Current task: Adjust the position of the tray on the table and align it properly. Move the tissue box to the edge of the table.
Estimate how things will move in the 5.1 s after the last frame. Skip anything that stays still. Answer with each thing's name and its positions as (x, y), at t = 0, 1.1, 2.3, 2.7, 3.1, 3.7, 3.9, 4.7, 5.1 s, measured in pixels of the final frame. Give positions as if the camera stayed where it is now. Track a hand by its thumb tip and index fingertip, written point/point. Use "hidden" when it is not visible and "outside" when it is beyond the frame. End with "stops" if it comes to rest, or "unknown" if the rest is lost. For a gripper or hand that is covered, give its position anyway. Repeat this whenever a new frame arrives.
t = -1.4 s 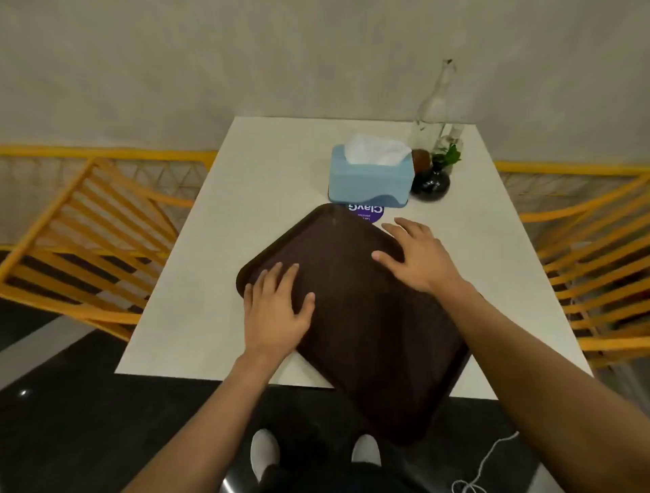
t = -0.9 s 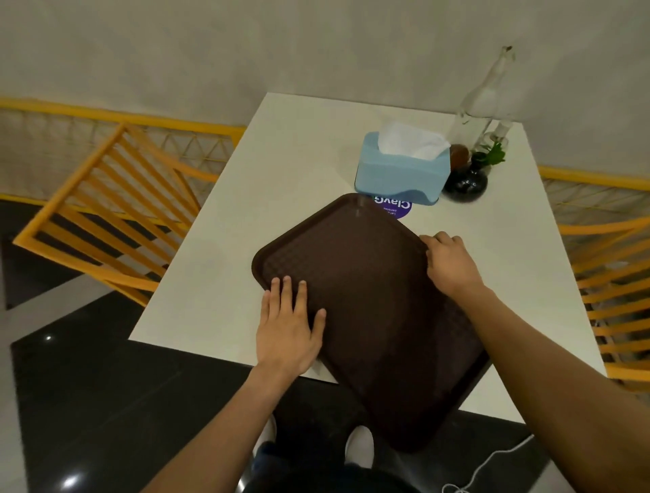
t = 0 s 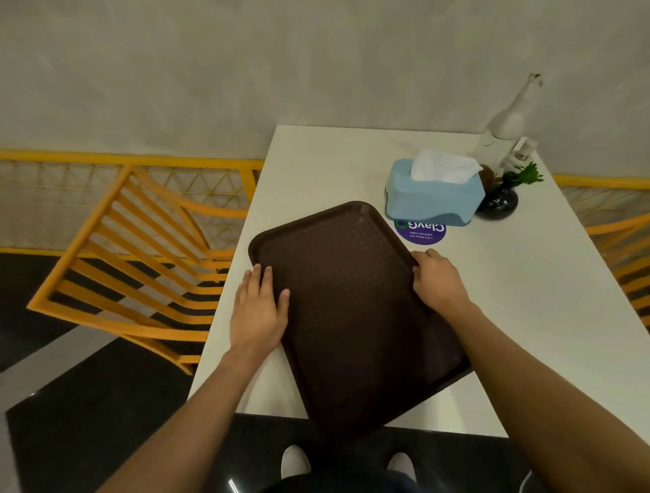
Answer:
dark brown tray: (355, 310) (322, 282) (312, 251) (309, 249) (311, 255) (308, 260) (308, 249) stops
left hand: (285, 288)/(265, 268) (253, 267)/(249, 246) (247, 234)/(247, 221) (247, 234)/(246, 220) (246, 240)/(245, 227) (247, 240)/(243, 227) (263, 234)/(260, 218) (431, 202)/(396, 168) (427, 196)/(402, 173)
right hand: (416, 268)/(413, 256) (383, 263)/(391, 245) (376, 238)/(383, 224) (373, 238)/(382, 221) (374, 243)/(384, 227) (372, 242)/(386, 229) (392, 241)/(403, 237) (462, 196)/(483, 173) (458, 199)/(477, 181)

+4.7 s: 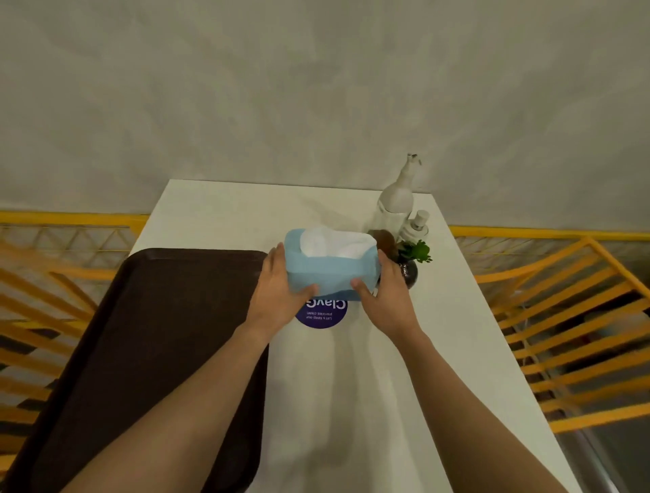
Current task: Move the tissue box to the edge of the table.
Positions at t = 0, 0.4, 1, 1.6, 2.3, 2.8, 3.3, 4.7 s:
light blue tissue box: (331, 262) (331, 261) (323, 246) (308, 227) (230, 216) (197, 215) (196, 196) (198, 179)
left hand: (321, 285)/(284, 244) (318, 277)/(292, 248) (304, 250)/(284, 224) (289, 228)/(274, 206) (201, 222)/(187, 203) (163, 220)/(153, 200) (163, 196)/(154, 179) (165, 180)/(157, 162)
right hand: (355, 277)/(376, 249) (353, 278)/(374, 255) (351, 265)/(369, 246) (335, 242)/(353, 224) (248, 227)/(262, 210) (195, 220)/(221, 203) (199, 198)/(222, 183) (204, 179)/(222, 163)

